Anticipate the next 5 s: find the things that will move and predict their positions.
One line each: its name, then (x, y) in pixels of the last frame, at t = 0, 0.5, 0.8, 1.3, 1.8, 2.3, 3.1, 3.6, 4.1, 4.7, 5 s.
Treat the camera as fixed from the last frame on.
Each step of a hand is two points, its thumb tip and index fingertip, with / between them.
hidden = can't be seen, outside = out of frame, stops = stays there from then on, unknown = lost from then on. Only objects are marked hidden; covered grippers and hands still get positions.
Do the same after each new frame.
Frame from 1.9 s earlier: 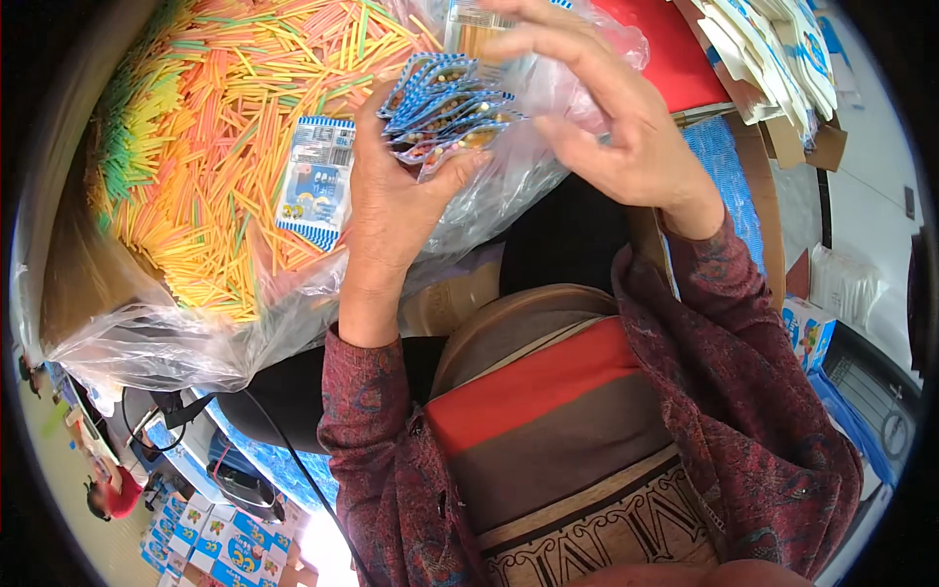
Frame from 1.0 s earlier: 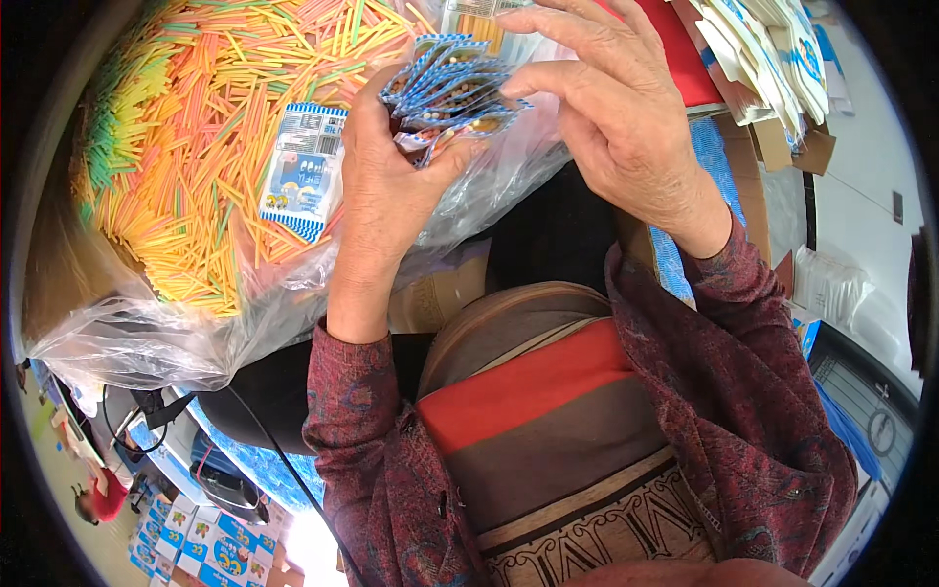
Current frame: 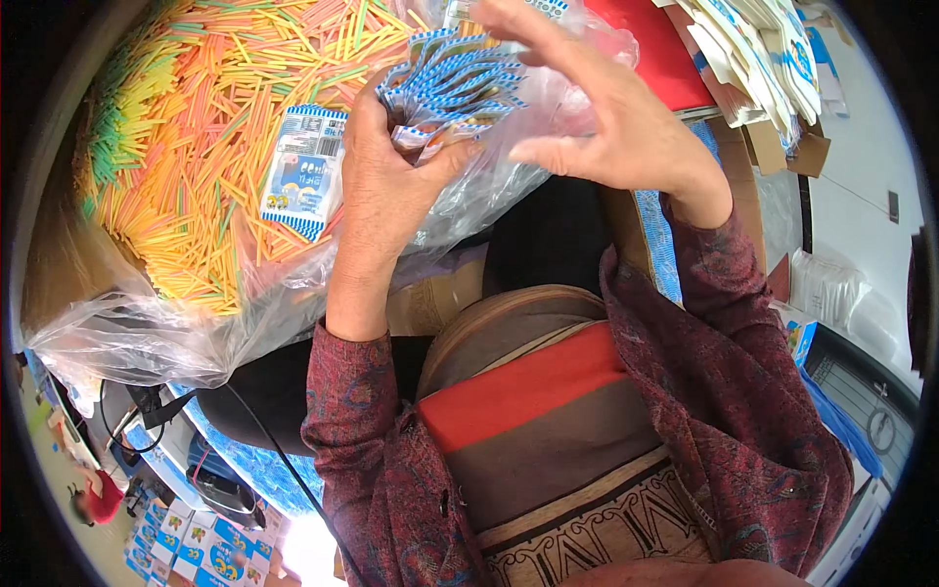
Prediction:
bundle of blue-striped candy packets: (448, 88) (443, 106) (377, 122) (535, 231) (731, 315) (672, 323) (667, 305) (669, 306) (667, 304) (662, 308) hidden
left hand: (472, 148)/(405, 74) (467, 149)/(413, 81) (405, 146)/(350, 75) (494, 244)/(462, 131) (595, 189)/(600, 117) (568, 183)/(578, 134) (561, 186)/(565, 145) unknown
right hand: (522, 150)/(495, 15) (452, 155)/(425, 37) (412, 165)/(408, 71) (524, 274)/(549, 186) (729, 313)/(729, 301) (672, 322)/(676, 314) (660, 296)/(685, 297) (670, 303)/(685, 300) (665, 299)/(684, 290) (662, 313)/(663, 319) (739, 271)/(756, 253)

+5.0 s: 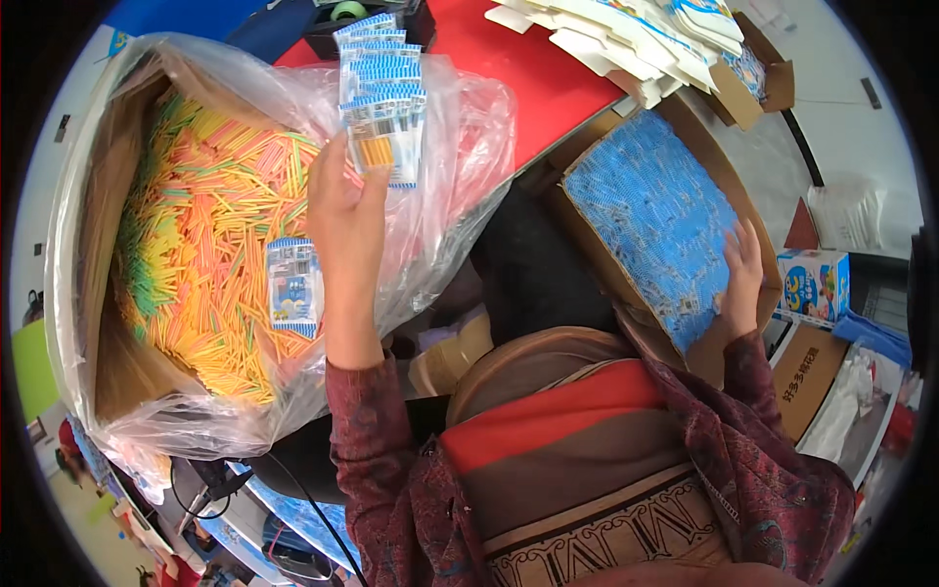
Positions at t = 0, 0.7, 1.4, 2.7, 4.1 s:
stack of blue-striped orange candy packets: (384, 139) (392, 132) (395, 122) (720, 293) (681, 316)
left hand: (385, 170)/(345, 134) (408, 161)/(345, 107) (416, 159)/(356, 102) (601, 197)/(586, 111) (526, 219)/(525, 173)
right hand: (730, 246)/(744, 219) (371, 68)/(390, 58) (396, 144)/(382, 75) (724, 292)/(732, 270) (681, 315)/(696, 301)

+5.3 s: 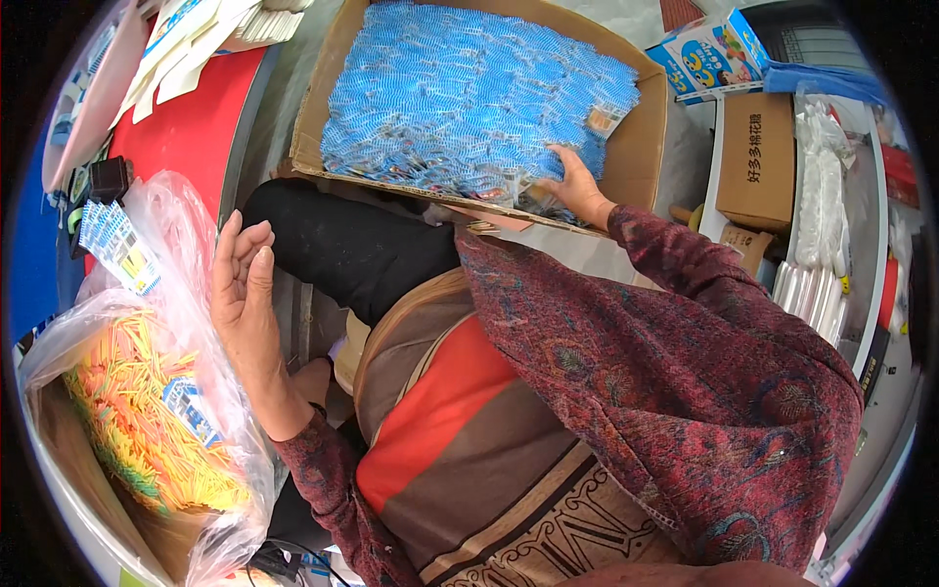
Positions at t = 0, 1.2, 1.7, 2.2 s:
left hand: (263, 253)/(240, 214) (244, 272)/(222, 238) (235, 308)/(210, 279) (156, 276)/(126, 275)
right hand: (540, 183)/(550, 147) (559, 210)/(572, 203) (534, 185)/(549, 176) (554, 168)/(554, 169)

